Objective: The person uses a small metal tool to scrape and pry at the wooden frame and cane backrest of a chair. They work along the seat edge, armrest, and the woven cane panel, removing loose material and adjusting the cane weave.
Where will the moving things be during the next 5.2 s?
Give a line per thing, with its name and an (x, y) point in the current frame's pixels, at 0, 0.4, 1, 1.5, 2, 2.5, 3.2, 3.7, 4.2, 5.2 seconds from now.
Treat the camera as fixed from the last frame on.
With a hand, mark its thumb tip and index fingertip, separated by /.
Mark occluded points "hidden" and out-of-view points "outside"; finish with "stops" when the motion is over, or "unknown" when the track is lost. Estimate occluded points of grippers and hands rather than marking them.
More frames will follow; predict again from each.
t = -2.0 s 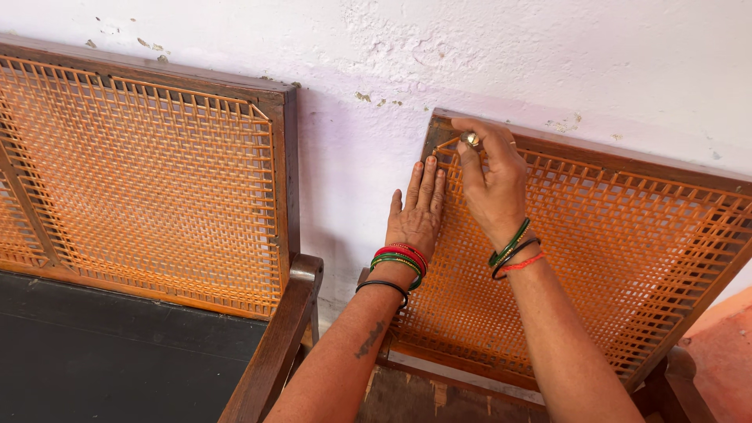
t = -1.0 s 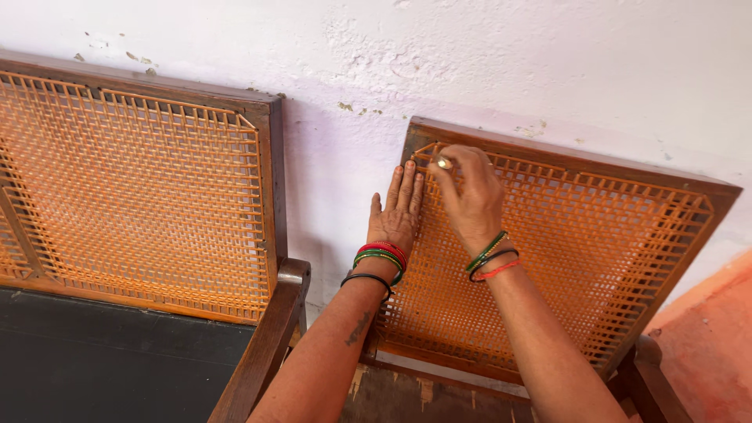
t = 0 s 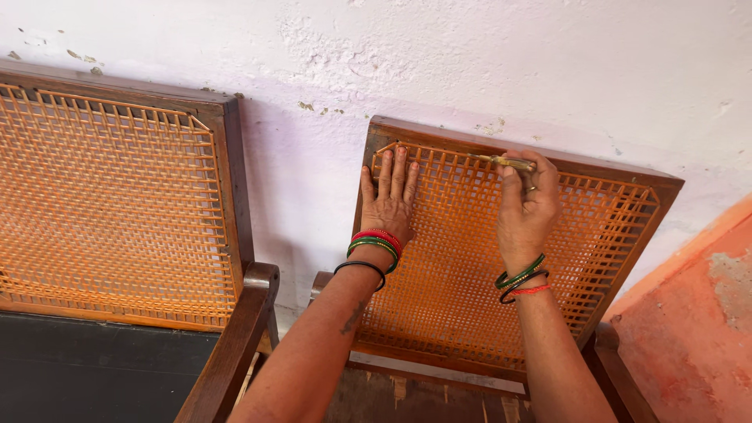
small metal screwdriver-like tool: (506, 162) (517, 167) (514, 159) (504, 166) (504, 164) (499, 157) (505, 154) (497, 163) (490, 163) (497, 156)
left hand: (417, 227)/(414, 161) (433, 197)/(452, 153) (443, 174)/(453, 147) (452, 195)/(451, 153) (447, 200)/(448, 160) (440, 200)/(445, 162) (433, 201)/(445, 167) (423, 201)/(444, 168) (420, 204)/(443, 169) (414, 203)/(444, 169)
right hand: (509, 169)/(520, 153) (518, 174)/(527, 157) (516, 165)/(526, 149) (506, 175)/(515, 157) (496, 166)/(508, 152) (492, 164)/(502, 149) (504, 159)/(520, 139) (491, 167)/(499, 151) (486, 169)/(490, 152) (495, 164)/(507, 148)

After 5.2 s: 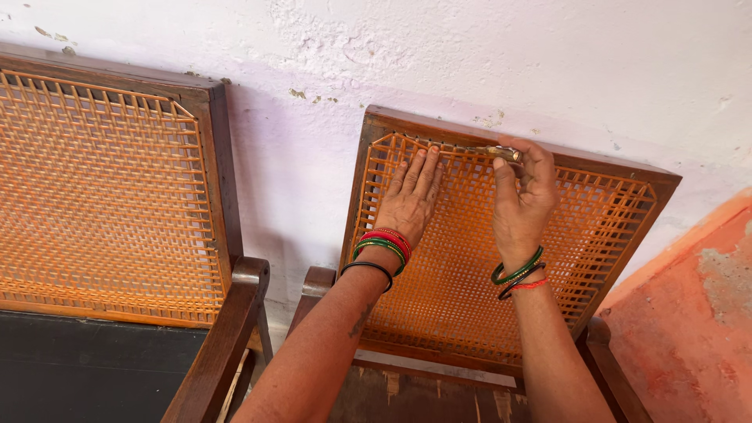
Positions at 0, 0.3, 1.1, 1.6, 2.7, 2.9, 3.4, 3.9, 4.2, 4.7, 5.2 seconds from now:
small metal screwdriver-like tool: (499, 152) (494, 156) (496, 180) (453, 192) (414, 102) (416, 104) (431, 127) (457, 155) (476, 165) (484, 150) (472, 145)
left hand: (410, 198)/(441, 163) (414, 198)/(442, 163) (463, 194)/(443, 147) (463, 192)/(451, 162) (422, 106)/(422, 121) (432, 112)/(420, 107) (446, 133)/(435, 118) (455, 162)/(464, 135) (474, 173)/(482, 146) (485, 159)/(477, 134) (481, 155)/(481, 130)
right hand: (497, 160)/(511, 143) (486, 159)/(497, 149) (491, 181)/(491, 169) (494, 160)/(509, 131) (472, 173)/(466, 149) (472, 174)/(465, 149) (473, 170)/(473, 152) (472, 171)/(472, 155) (472, 174)/(473, 154) stops

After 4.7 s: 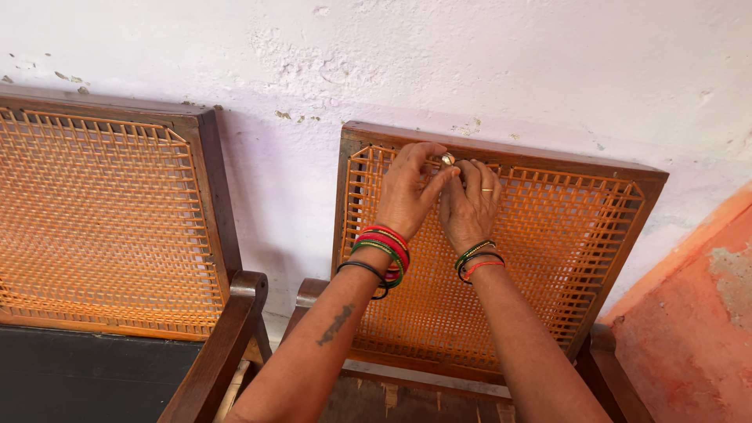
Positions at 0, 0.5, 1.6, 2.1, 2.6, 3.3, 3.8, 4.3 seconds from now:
small metal screwdriver-like tool: (447, 160) (434, 156) (433, 155) (433, 157) (438, 154) (445, 131) (392, 174) (412, 186)
left hand: (448, 169)/(439, 146) (444, 164)/(441, 142) (439, 161)/(442, 136) (441, 159)/(438, 143) (451, 159)/(449, 140) (454, 138)/(451, 115) (398, 181)/(395, 159) (413, 189)/(414, 170)

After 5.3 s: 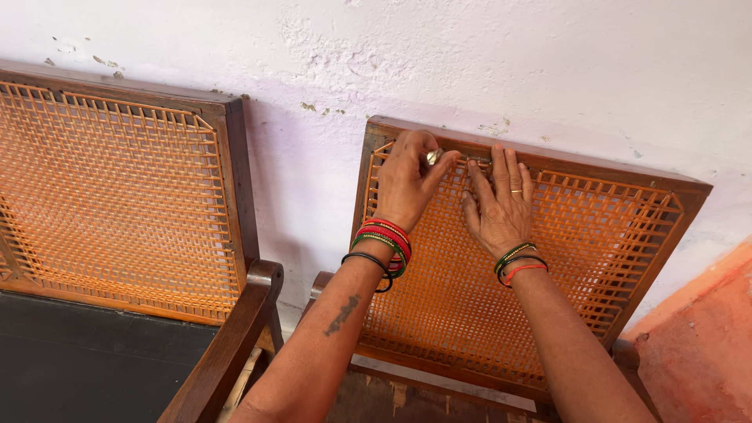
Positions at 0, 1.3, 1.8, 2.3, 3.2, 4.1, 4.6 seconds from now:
small metal screwdriver-like tool: (432, 157) (450, 157) (448, 159) (455, 143) (399, 139) (417, 150) (426, 156)
left hand: (451, 155)/(432, 145) (449, 164)/(452, 139) (458, 167)/(453, 136) (467, 153)/(455, 135) (417, 143)/(406, 123) (430, 171)/(437, 141) (439, 160)/(434, 135)

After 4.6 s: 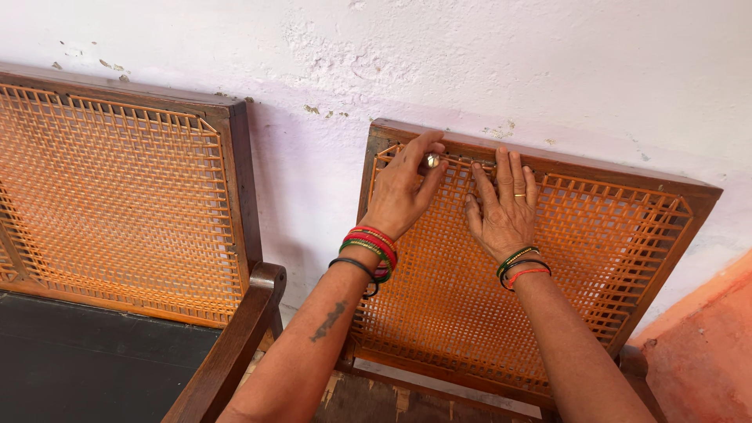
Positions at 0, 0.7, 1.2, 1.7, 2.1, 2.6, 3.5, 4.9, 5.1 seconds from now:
small metal screwdriver-like tool: (430, 161) (429, 164) (444, 156) (437, 163) (439, 159) (396, 151) (416, 153) (485, 162) (560, 172)
left hand: (442, 165)/(438, 139) (437, 171)/(434, 150) (446, 166)/(446, 142) (440, 174)/(444, 147) (455, 164)/(437, 152) (406, 159)/(401, 138) (428, 157)/(418, 144) (478, 177)/(468, 154) (475, 186)/(475, 161)
right hand: (471, 200)/(476, 166) (470, 199)/(475, 164) (471, 200)/(476, 165) (471, 200)/(477, 166) (470, 200)/(477, 166) (470, 201)/(476, 167) (471, 203)/(476, 168) (486, 183)/(494, 176) (537, 177)/(550, 176)

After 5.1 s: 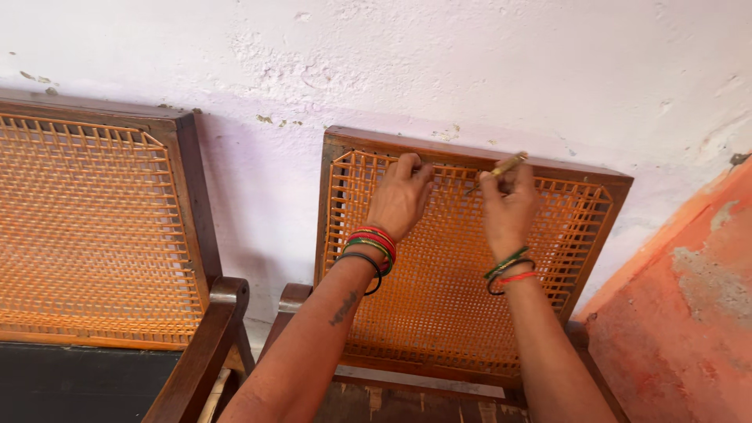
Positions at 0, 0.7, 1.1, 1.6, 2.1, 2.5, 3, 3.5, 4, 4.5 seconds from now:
small metal screwdriver-like tool: (505, 167) (495, 166) (477, 176) (463, 173) (470, 166) (474, 166) (467, 166) (473, 166) (516, 175) (489, 181)
left hand: (431, 184)/(429, 161) (413, 205)/(431, 177) (422, 209)/(430, 176) (433, 224)/(429, 178) (435, 224)/(431, 177) (436, 225)/(432, 177) (435, 225)/(431, 178) (436, 224)/(432, 178) (441, 225)/(437, 174) (440, 224)/(446, 178)
right hand: (486, 172)/(497, 170) (498, 164)/(516, 151) (476, 180)/(484, 168) (454, 179)/(472, 175) (464, 171)/(485, 175) (460, 170)/(489, 179) (465, 176)/(479, 169) (464, 173)/(488, 176) (526, 183)/(529, 171) (487, 185)/(494, 178)

